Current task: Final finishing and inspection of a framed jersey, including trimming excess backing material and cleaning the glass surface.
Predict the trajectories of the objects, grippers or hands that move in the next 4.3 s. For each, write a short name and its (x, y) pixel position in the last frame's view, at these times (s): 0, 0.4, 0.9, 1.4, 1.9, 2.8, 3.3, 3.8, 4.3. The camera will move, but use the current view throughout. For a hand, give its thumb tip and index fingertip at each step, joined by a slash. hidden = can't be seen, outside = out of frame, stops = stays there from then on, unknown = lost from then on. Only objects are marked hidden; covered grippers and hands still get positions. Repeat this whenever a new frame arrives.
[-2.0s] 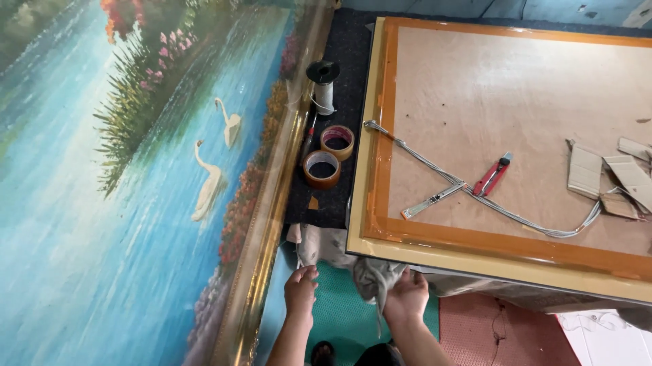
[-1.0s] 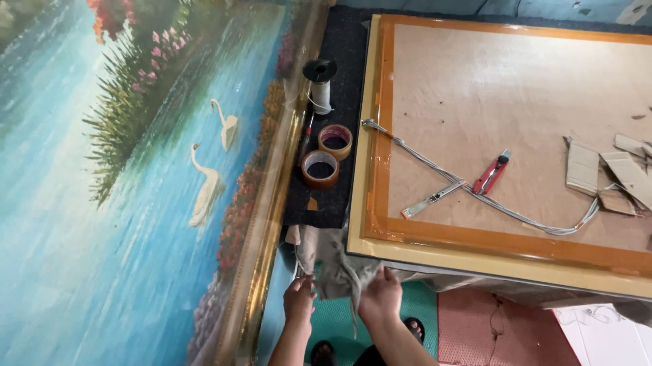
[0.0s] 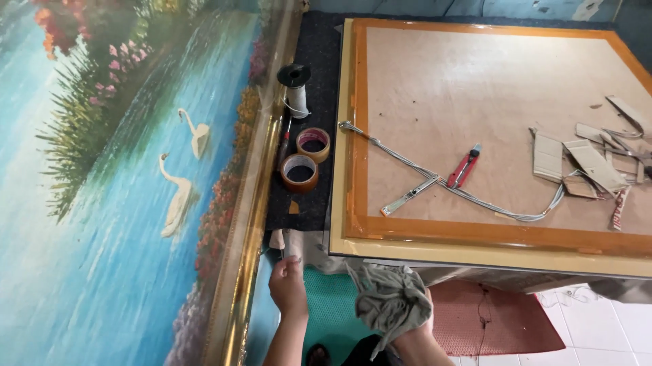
grey cloth rag: (391, 301) (442, 237) (505, 141) (462, 159) stops
cardboard piece with red and white tape: (547, 157) (547, 157) (547, 157) (543, 158) (558, 131) (361, 238) (328, 268) (334, 257) (337, 259)
left hand: (291, 262)/(297, 257) (387, 197)/(402, 216) (530, 175)/(530, 183) (562, 149)/(563, 155) (556, 133)/(560, 144) (378, 214)/(376, 212) (317, 256)/(322, 252) (335, 240)/(329, 236) (339, 239)/(333, 238)
right hand: (409, 275)/(399, 271) (495, 223)/(484, 219) (588, 112)/(564, 105) (582, 146)/(592, 126) (621, 92)/(612, 89) (403, 243)/(397, 245) (352, 276)/(347, 275) (359, 262)/(354, 265) (359, 279)/(355, 270)

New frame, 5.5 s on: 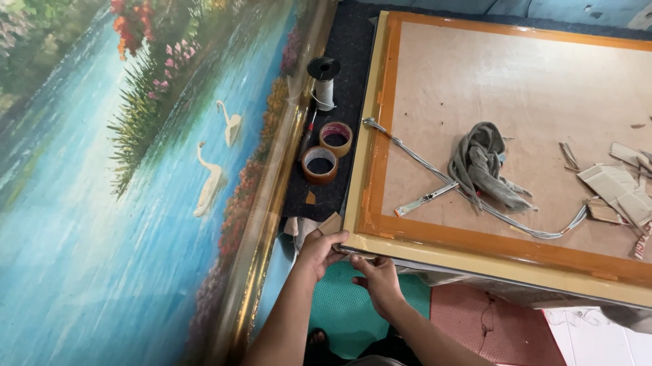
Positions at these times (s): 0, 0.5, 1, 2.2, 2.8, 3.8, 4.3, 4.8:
metal stapler with orange tips: (426, 198) (426, 198) (426, 198) (426, 198) (426, 198) (442, 204) (388, 287) (380, 278)
left hand: (349, 232)/(344, 229) (349, 228)/(342, 225) (355, 243)/(336, 219) (359, 237)/(341, 223) (361, 235)/(326, 225) (359, 237)/(333, 225) (363, 236)/(327, 225) (362, 236)/(326, 223)
right hand: (352, 255)/(354, 254) (353, 244)/(356, 249) (356, 233)/(360, 245) (368, 250)/(362, 249) (368, 245)/(367, 250) (424, 202)/(439, 198) (388, 253)/(374, 273) (375, 244)/(368, 270)

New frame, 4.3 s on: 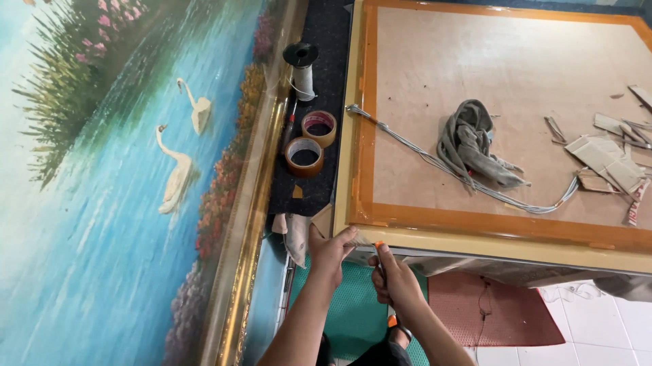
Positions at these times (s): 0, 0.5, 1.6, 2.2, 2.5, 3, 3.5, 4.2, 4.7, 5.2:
metal stapler with orange tips: (385, 280) (374, 273) (368, 269) (366, 267) (383, 284) (390, 292) (379, 274) (377, 244) (376, 248) (376, 250)
left hand: (354, 228)/(315, 220) (353, 228)/(314, 219) (352, 231)/(315, 222) (349, 233)/(321, 221) (353, 227)/(314, 219) (351, 227)/(337, 222) (350, 231)/(339, 221) (351, 230)/(339, 220) (348, 227)/(343, 225) (351, 229)/(340, 227)
right hand: (382, 243)/(369, 266) (367, 235)/(363, 264) (362, 233)/(355, 247) (359, 234)/(357, 247) (376, 254)/(381, 261) (393, 238)/(399, 263) (375, 241)/(361, 245) (369, 245)/(369, 227) (364, 250)/(356, 229) (366, 250)/(357, 231)

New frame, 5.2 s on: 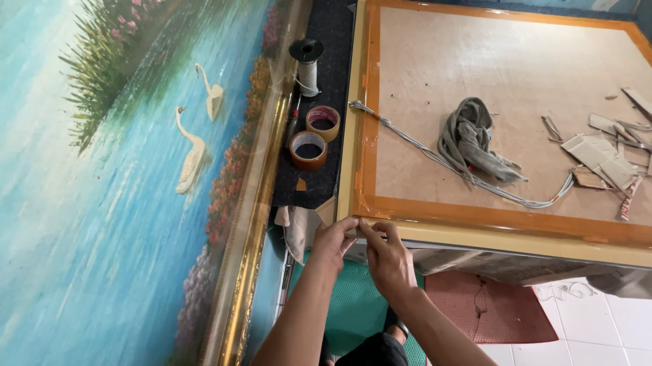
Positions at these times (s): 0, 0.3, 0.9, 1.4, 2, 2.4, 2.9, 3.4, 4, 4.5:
metal stapler with orange tips: (382, 239) (385, 239) (392, 264) (376, 228) (372, 232) (376, 228) (379, 228) (382, 228) (418, 195) (445, 185)
left hand: (357, 220)/(345, 218) (361, 220)/(347, 217) (336, 227)/(336, 230) (352, 229)/(344, 218) (349, 233)/(343, 216) (347, 233)/(343, 217) (343, 227)/(343, 219) (349, 227)/(344, 219) (333, 216)/(337, 219) (336, 215)/(332, 215)
right hand: (372, 240)/(363, 222) (369, 239)/(359, 223) (387, 215)/(368, 233) (366, 228)/(362, 211) (362, 235)/(351, 219) (359, 230)/(347, 226) (361, 231)/(353, 232) (360, 232)/(354, 235) (405, 191)/(396, 182) (369, 212)/(359, 198)

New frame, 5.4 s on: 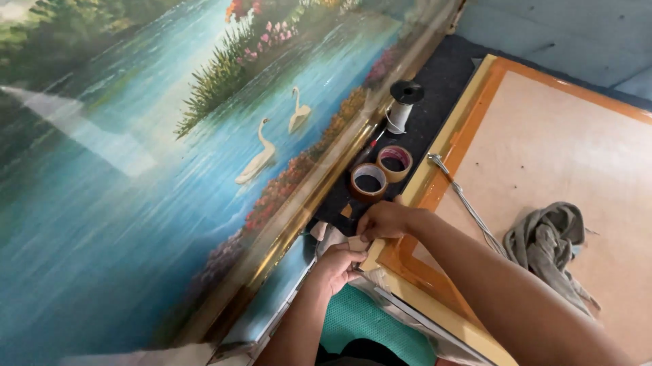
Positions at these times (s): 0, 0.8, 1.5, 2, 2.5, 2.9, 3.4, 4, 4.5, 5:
cardboard piece with red and white tape: (360, 247) (367, 246) (374, 251) stops
metal stapler with orange tips: (481, 278) (481, 278) (481, 278) (481, 278) (481, 278) (481, 278) (481, 278) (454, 243) (404, 201) (392, 226)
right hand: (362, 240)/(360, 237) (375, 245)/(367, 240) (379, 248)/(375, 245) (386, 238)/(378, 249) (377, 254)/(371, 245) (375, 251)/(368, 241) (446, 239)/(455, 227) (435, 231)/(439, 215) (391, 209)/(392, 204) (391, 233)/(380, 232)

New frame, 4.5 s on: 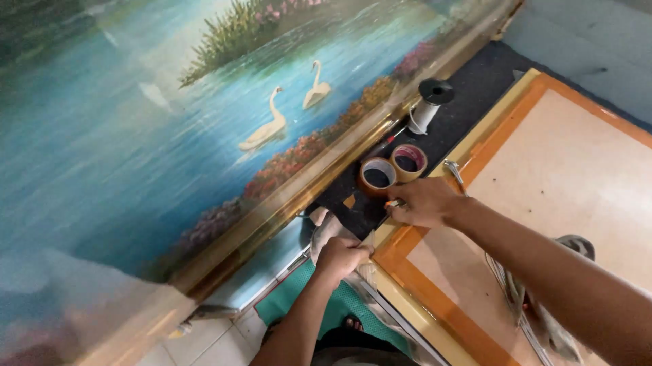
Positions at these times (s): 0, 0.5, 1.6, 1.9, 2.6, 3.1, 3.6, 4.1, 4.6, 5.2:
metal stapler with orange tips: (410, 207) (394, 232) (393, 234) (390, 234) (400, 234) (401, 236) (398, 201) (410, 194) (383, 229) (425, 221)
left hand: (374, 252)/(368, 249) (375, 257)/(369, 252) (380, 259)/(371, 253) (379, 260)/(371, 253) (380, 258)/(372, 253) (378, 258)/(367, 253) (379, 255)/(364, 250) (381, 265)/(373, 242) (367, 244)/(372, 239) (366, 235)/(366, 243)
right hand: (395, 213)/(397, 208) (390, 237)/(379, 234) (382, 249)/(379, 239) (381, 247)/(379, 238) (396, 242)/(387, 234) (397, 234)/(391, 225) (380, 203)/(376, 195) (393, 202)/(396, 195) (378, 240)/(383, 233) (400, 214)/(409, 207)

